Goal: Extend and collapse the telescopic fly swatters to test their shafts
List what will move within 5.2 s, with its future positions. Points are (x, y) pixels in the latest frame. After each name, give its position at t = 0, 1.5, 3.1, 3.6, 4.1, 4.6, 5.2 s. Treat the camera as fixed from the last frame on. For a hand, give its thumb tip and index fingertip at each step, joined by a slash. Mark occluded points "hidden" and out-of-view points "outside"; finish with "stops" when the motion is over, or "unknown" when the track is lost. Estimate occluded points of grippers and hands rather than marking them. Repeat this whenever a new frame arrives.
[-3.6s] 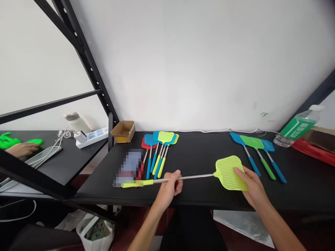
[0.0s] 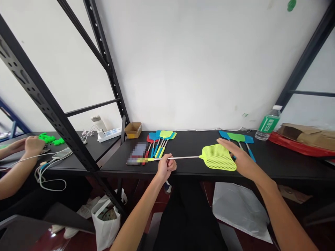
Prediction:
yellow-green telescopic fly swatter: (192, 158) (216, 160) (220, 159) (217, 160) stops
left hand: (172, 153)/(168, 165) (169, 163)/(169, 166) (173, 163)/(173, 164) (173, 164)/(173, 163) (172, 164)/(171, 163) (174, 165)/(174, 163) (176, 164)/(175, 164)
right hand: (224, 156)/(218, 140) (245, 160)/(238, 155) unknown

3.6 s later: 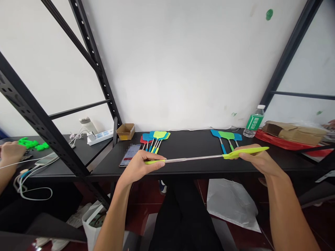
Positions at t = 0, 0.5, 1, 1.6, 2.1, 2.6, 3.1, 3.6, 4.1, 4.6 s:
yellow-green telescopic fly swatter: (207, 158) (204, 157) (204, 158) (205, 157) (204, 157) (204, 158) (203, 158) (202, 161) (199, 162) (196, 160)
left hand: (165, 164)/(165, 163) (164, 164)/(164, 163) (166, 165)/(166, 163) (168, 164)/(168, 164) (168, 164)/(168, 164) (171, 164)/(170, 164) (172, 164)/(171, 164) (177, 166)/(177, 166) stops
right hand: (237, 154)/(232, 154) (235, 154)/(227, 154) (233, 155)/(227, 155) (235, 154)/(228, 154) (232, 155)/(226, 155) (230, 155)/(223, 155) (226, 155)/(221, 158) (221, 159)/(217, 162) (217, 159)/(213, 163) (214, 160)/(212, 162)

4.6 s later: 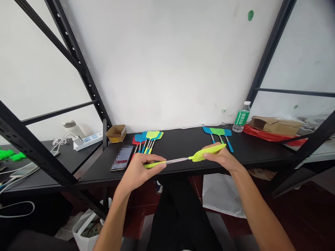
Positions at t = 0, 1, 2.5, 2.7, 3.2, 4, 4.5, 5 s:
yellow-green telescopic fly swatter: (186, 159) (193, 137) (205, 135) stops
yellow-green telescopic fly swatter: (152, 145) (152, 145) (152, 145) (152, 145) (161, 147) (176, 157) (174, 151) (186, 153)
left hand: (166, 165)/(166, 164) (182, 159)/(186, 171) (162, 160)/(158, 155) (161, 160)/(159, 157) (155, 162)/(160, 160) (162, 161)/(163, 161) (161, 160)/(163, 157) (174, 162)/(175, 159)
right hand: (203, 157)/(201, 159) (180, 154)/(176, 156) (203, 145)/(204, 140) (203, 145)/(203, 141) (201, 148)/(200, 144) (196, 151)/(195, 148) (194, 151)/(190, 151) (190, 149)/(185, 152)

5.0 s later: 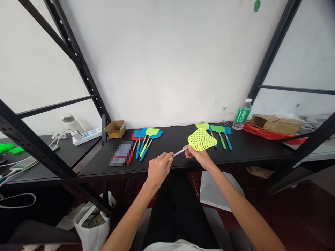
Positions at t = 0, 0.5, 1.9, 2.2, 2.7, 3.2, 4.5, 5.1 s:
yellow-green telescopic fly swatter: (184, 149) (188, 151) (176, 148) (172, 154) (172, 156) (172, 158) (177, 150) (176, 149)
left hand: (171, 158)/(173, 156) (178, 160)/(176, 159) (162, 154)/(166, 151) (171, 157)/(174, 154) (172, 157)/(173, 160) (174, 159)/(175, 161) (153, 156)/(155, 154) (153, 156)/(154, 154)
right hand: (188, 145)/(183, 149) (189, 144)/(194, 154) (202, 141)/(197, 131) (199, 146)/(194, 144) (196, 150)/(191, 150) (192, 153)/(188, 144) (194, 146)/(193, 143) (194, 146)/(193, 143)

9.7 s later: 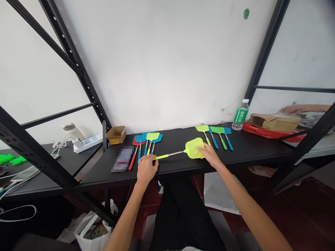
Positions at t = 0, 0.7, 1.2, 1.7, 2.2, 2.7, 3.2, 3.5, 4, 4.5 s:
yellow-green telescopic fly swatter: (179, 152) (179, 152) (179, 152) (179, 152) (178, 152) (178, 152) (179, 152) (178, 153) (173, 159) (175, 156)
left hand: (156, 160)/(158, 158) (156, 160)/(158, 158) (156, 160)/(158, 158) (156, 160)/(158, 158) (156, 160)/(157, 159) (155, 160)/(156, 157) (157, 159)/(158, 157) (165, 159)/(166, 158) (173, 162)/(174, 161) (174, 159)/(175, 157)
right hand: (196, 147)/(194, 146) (196, 148)/(194, 146) (196, 148)/(194, 146) (196, 148)/(194, 146) (196, 148)/(194, 146) (195, 148)/(193, 146) (195, 148)/(194, 145) (194, 147)/(193, 144) (190, 151)/(187, 144) (179, 159)/(177, 162)

